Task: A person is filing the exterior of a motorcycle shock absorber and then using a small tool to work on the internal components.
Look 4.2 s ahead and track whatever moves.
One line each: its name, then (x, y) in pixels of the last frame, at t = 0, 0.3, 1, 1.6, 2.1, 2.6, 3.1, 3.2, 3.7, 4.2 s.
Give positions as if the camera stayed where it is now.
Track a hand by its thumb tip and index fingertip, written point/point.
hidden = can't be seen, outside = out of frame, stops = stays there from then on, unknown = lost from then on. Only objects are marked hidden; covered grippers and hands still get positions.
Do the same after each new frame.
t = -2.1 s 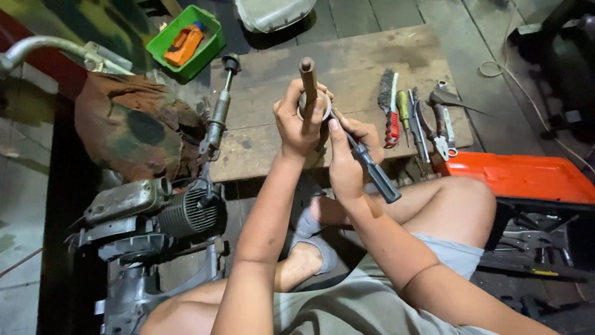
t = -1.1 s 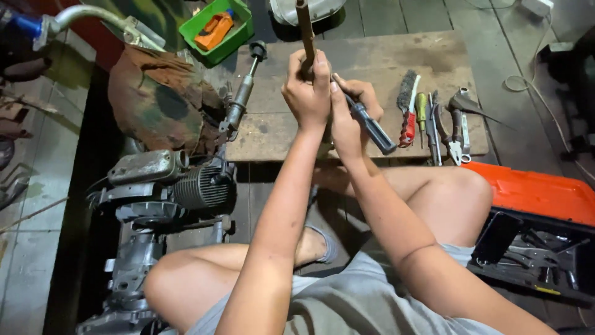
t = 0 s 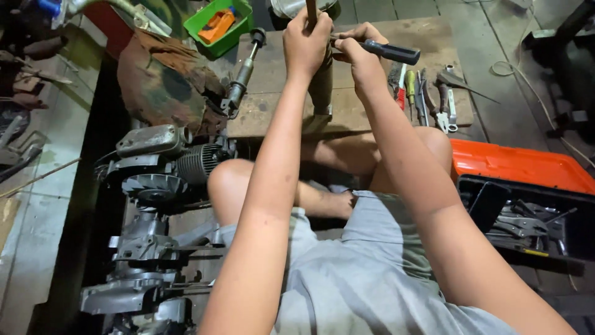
rusty shock absorber with long rod: (318, 54) (319, 55) (315, 19) (326, 22) (321, 21) (320, 17) stops
black-handled screwdriver: (377, 48) (377, 50) (383, 47) (386, 70) (377, 73) (376, 71) (372, 64) (374, 65) (372, 70) (374, 65)
left hand: (325, 18)/(328, 24) (324, 19)/(324, 17) (327, 8)/(326, 11) (339, 13)/(338, 11) (334, 13)/(334, 10) (331, 10)/(331, 10) (330, 5)/(329, 5) (330, 5)/(330, 5) (332, 9)/(332, 9) (334, 3)/(333, 6)
right hand: (344, 42)/(347, 42) (343, 42)/(350, 43) (346, 36)/(352, 32) (351, 53)/(358, 49) (344, 54)/(352, 47) (342, 52)/(350, 47) (339, 44)/(344, 35) (342, 48)/(348, 42) (342, 49)/(348, 43) (342, 43)/(347, 36)

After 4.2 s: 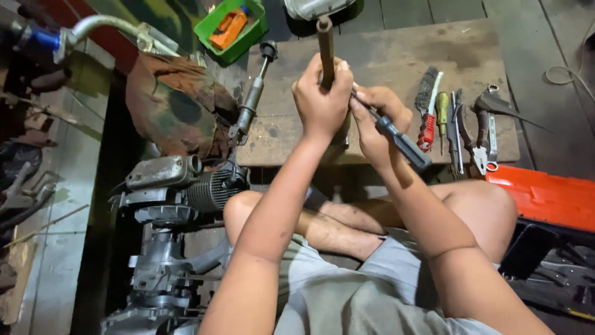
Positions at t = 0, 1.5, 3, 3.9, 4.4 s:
rusty shock absorber with long rod: (328, 81) (327, 72) (331, 68) stops
black-handled screwdriver: (390, 130) (389, 124) (394, 115) stops
left hand: (343, 68)/(342, 70) (340, 58)/(338, 68) stops
right hand: (354, 104)/(359, 99) (353, 99)/(361, 94) (363, 101)/(362, 85) (370, 96)/(373, 91) (366, 94)/(370, 89)

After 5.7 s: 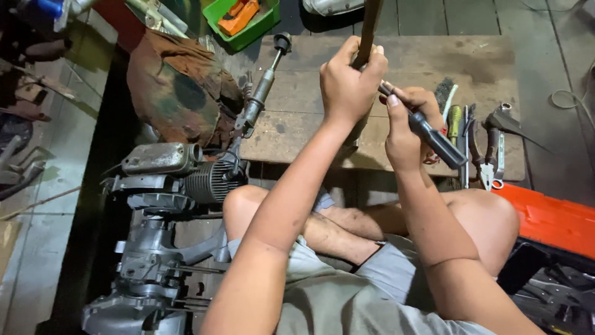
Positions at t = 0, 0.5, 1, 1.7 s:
rusty shock absorber with long rod: (361, 61) (362, 59) (366, 75) (372, 76)
black-handled screwdriver: (422, 128) (421, 126) (435, 130) (437, 144)
left hand: (377, 54)/(374, 59) (379, 50)/(375, 51) (382, 65)/(376, 71) (388, 65)/(381, 73)
right hand: (393, 102)/(398, 98) (393, 101)/(401, 95) (407, 107)/(410, 102) (413, 115)/(414, 110)

